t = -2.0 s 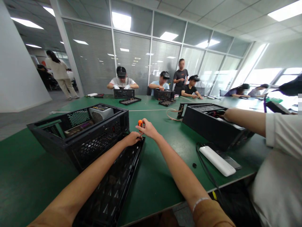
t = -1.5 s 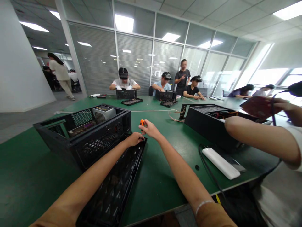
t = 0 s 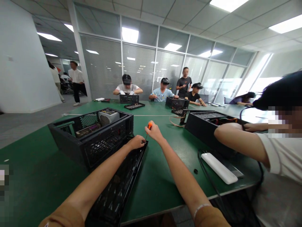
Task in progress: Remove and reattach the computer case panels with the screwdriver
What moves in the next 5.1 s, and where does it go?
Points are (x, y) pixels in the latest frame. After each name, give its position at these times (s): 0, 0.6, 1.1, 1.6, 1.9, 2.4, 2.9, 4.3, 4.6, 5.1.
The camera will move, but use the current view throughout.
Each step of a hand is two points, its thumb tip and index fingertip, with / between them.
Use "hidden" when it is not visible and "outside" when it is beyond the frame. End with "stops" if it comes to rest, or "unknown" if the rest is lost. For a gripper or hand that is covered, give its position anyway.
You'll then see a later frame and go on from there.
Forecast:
orange-handled screwdriver: (149, 128) (146, 166) (127, 162) (108, 145) (105, 136) (111, 127) (111, 126) (180, 188) (180, 172) (196, 134)
black mesh computer case: (93, 134) (93, 134) (105, 127) (112, 115) (116, 109) stops
black perforated front panel: (122, 183) (113, 182) (104, 162) (100, 139) (101, 130) (108, 123) (108, 122) (110, 126) stops
black computer case with colorful cables: (210, 129) (210, 129) (210, 129) (210, 129) (210, 129) (210, 129) (210, 129) (160, 128) (159, 128) (160, 131)
left hand: (144, 144)/(145, 145) (68, 142)/(66, 139) (73, 127)/(69, 126) unknown
right hand: (146, 128)/(148, 128) (142, 173)/(138, 163) (121, 169)/(128, 161) (103, 148)/(111, 144) (103, 139)/(108, 135) (109, 130)/(113, 127) (109, 128)/(113, 125) (171, 185)/(171, 181) (174, 169)/(174, 164) (190, 138)/(192, 126)

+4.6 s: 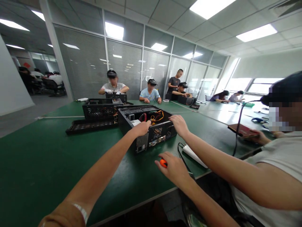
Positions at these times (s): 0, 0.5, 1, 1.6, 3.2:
orange-handled screwdriver: (164, 163) (178, 129) (181, 130) (178, 134) (159, 114)
black computer case with colorful cables: (147, 126) (148, 129) (145, 135) (137, 137) (103, 148)
left hand: (149, 128)/(150, 127) (146, 130)/(146, 131) (136, 135)/(137, 136) (127, 136)/(127, 137) (93, 152)/(98, 148)
right hand: (158, 161)/(159, 157) (173, 133)/(175, 122) (176, 131)/(178, 128) (174, 137)/(177, 133) (156, 114)/(159, 112)

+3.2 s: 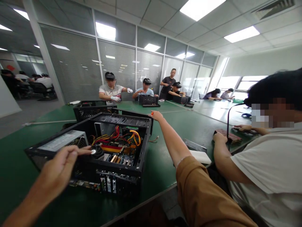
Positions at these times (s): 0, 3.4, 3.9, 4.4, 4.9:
orange-handled screwdriver: (152, 114) (148, 173) (149, 169) (150, 168) (150, 145)
black computer case with colorful cables: (97, 151) (47, 164) (60, 158) (53, 162) (53, 162)
black solid front panel: (134, 115) (132, 166) (132, 166) (131, 166) (136, 168)
left hand: (85, 157)/(89, 153) outside outside (117, 159)/(125, 153) (146, 137)/(147, 136)
right hand: (150, 114)/(152, 113) (147, 176)/(150, 173) (148, 173)/(152, 170) (147, 170)/(153, 168) unknown

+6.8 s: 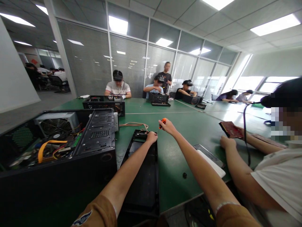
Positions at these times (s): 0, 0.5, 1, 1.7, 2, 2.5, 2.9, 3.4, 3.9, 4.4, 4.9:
orange-handled screwdriver: (163, 122) (161, 123) (162, 123) (161, 122) (160, 124) (162, 123) (162, 123) (161, 124) (156, 124) (150, 123) (148, 124)
black solid front panel: (144, 173) (144, 174) (143, 175) (144, 173) (144, 175) (145, 174) (144, 174) (143, 174) (142, 178) (142, 182) (143, 181)
left hand: (157, 137)/(158, 137) (156, 137)/(158, 137) (156, 137)/(157, 136) (157, 137)/(158, 138) (157, 138)/(159, 137) (157, 138)/(158, 137) (157, 138)/(159, 137) (155, 137)/(156, 137) (151, 138)/(152, 138) (144, 138)/(144, 138) (143, 138)/(143, 137)
right hand: (160, 122)/(161, 124) (159, 124)/(161, 124) (159, 124)/(160, 124) (159, 120)/(159, 123) (157, 122)/(160, 124) (160, 121)/(161, 123) (157, 122)/(161, 123) (157, 122)/(159, 123) (153, 124)/(154, 124) (146, 123)/(148, 124) (144, 124)/(147, 124)

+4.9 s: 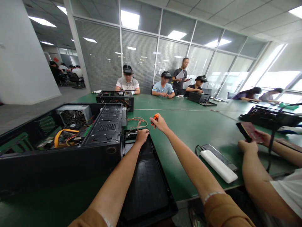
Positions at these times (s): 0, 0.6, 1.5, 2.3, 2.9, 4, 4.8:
orange-handled screwdriver: (155, 119) (151, 119) hidden (150, 120) (160, 119) (162, 126) (163, 126)

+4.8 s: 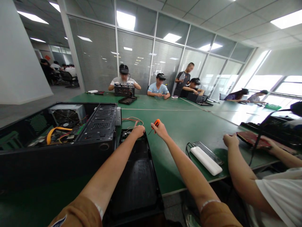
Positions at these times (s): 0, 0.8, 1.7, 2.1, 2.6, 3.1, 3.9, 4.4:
orange-handled screwdriver: (156, 125) (157, 129) (149, 189) (135, 172) (137, 153) (141, 150) (128, 113) (128, 119)
black computer case with colorful cables: (62, 144) (62, 144) (69, 134) (89, 120) (100, 114) (104, 113) (106, 114) (112, 115)
black solid front panel: (139, 172) (135, 174) (127, 172) (122, 155) (126, 138) (129, 134) (124, 131) (124, 131)
left hand: (142, 134)/(145, 134) (141, 140)/(142, 141) outside/(2, 137) (47, 118)/(51, 115) (72, 107)/(75, 106) (93, 104)/(95, 105) (69, 106)/(72, 107) (73, 105)/(76, 105)
right hand: (152, 124)/(154, 126) (152, 129)/(154, 130) (149, 206)/(142, 179) (126, 184)/(134, 169) (131, 159)/(137, 151) (135, 155)/(140, 149) (124, 114)/(128, 111) (125, 120)/(128, 115)

